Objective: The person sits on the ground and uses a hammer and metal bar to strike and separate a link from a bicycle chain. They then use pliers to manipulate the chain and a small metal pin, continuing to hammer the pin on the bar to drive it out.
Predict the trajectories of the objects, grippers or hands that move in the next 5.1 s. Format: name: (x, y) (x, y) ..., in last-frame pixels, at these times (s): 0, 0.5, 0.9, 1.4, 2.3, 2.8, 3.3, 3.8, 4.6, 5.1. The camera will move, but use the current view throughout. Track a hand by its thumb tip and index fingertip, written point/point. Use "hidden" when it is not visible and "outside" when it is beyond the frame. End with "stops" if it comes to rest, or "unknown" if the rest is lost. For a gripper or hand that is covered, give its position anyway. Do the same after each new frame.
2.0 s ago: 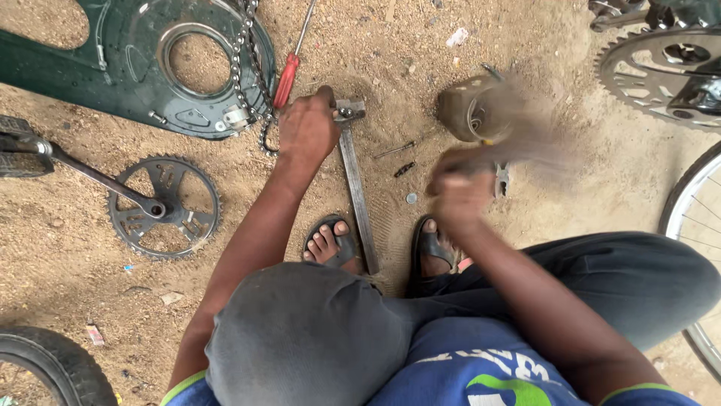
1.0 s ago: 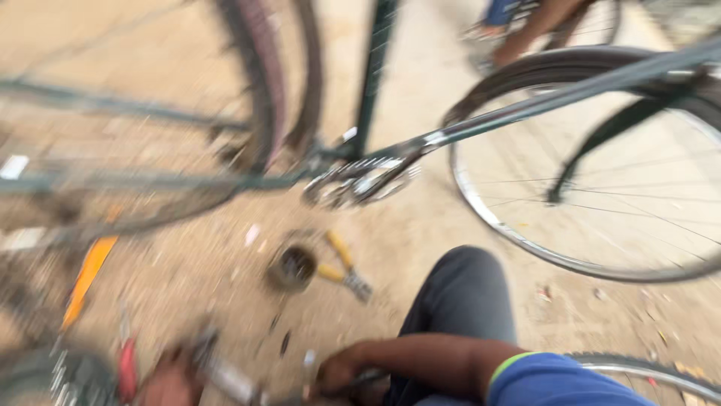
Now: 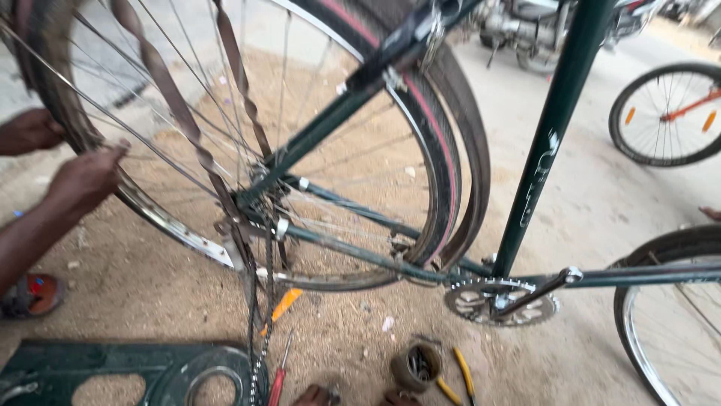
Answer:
hammer with dark handle: hidden hidden hidden outside outside outside outside (363, 376) outside outside
bicycle chain: (260, 359) (280, 361) (290, 375) (291, 380) (279, 372) (278, 380) (275, 387) (279, 386) (279, 382) (282, 379)
left hand: (334, 352)/(337, 347) (146, 171)/(152, 151) (351, 398)/(355, 390) (356, 395)/(356, 393) (337, 372)/(337, 365) (337, 376)/(337, 366) (335, 381)/(345, 373) (336, 384)/(351, 370) (340, 376)/(340, 378) (349, 394)/(354, 387)
right hand: outside/(379, 388) (382, 395)/(379, 390) (367, 398)/(367, 391) (364, 388)/(364, 378) (357, 382)/(357, 380) (358, 383)/(360, 384) outside (397, 404)/(394, 368) outside (352, 379)/(341, 368)

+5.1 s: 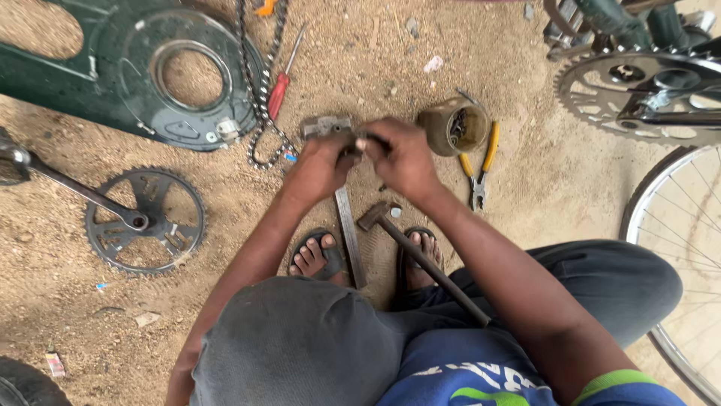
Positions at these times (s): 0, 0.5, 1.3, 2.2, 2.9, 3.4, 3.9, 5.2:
hammer with dark handle: (415, 253) (412, 244) (431, 155) (443, 154) (414, 211) (425, 259) stops
bicycle chain: hidden (312, 133) (332, 129) (312, 125) (320, 131) (411, 100) (352, 68) (355, 66)
left hand: (348, 154)/(356, 148) (343, 126)/(347, 124) (340, 129)/(349, 132) (331, 139)/(344, 123) (336, 129)/(343, 125) (344, 179)/(352, 165) (332, 158)/(336, 155) (357, 142)/(357, 136)
right hand: (360, 141)/(353, 126) (399, 250)/(403, 232) (413, 183)/(443, 138) (426, 181)/(452, 147) (412, 231)/(414, 190) (370, 200)/(376, 162) (374, 176)/(372, 164) (357, 167)/(354, 158)

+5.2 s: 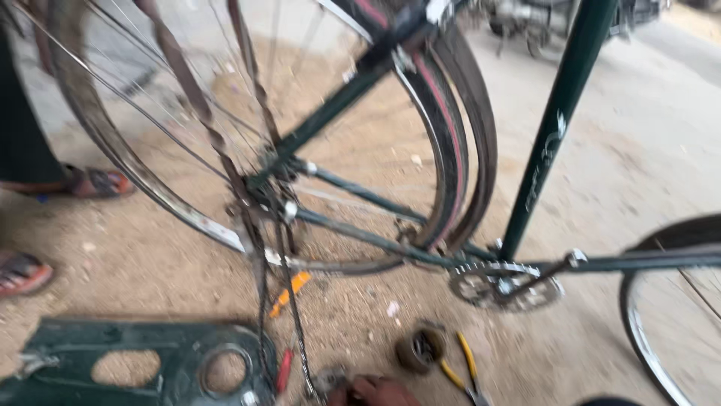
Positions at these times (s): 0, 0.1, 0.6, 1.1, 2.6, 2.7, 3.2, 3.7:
bicycle chain: (295, 327) (293, 329) (295, 346) stops
thin metal pin punch: hidden hidden hidden (370, 371) (419, 383) (419, 390) outside hidden
small detached chain link: hidden hidden hidden (361, 383) (383, 397) (384, 397) (380, 399) (375, 401)
left hand: (360, 374)/(359, 369) (361, 368)/(360, 363) (378, 398)/(374, 381) (361, 393)/(353, 370) (382, 401)/(385, 392) (383, 399)/(385, 393) (384, 395)/(374, 382) (340, 376)/(339, 373)
right hand: (356, 394)/(352, 387) (353, 398)/(358, 392) (379, 372)/(380, 355) (376, 352)/(378, 354) (415, 368)/(418, 359) (424, 377)/(419, 361) outside outside

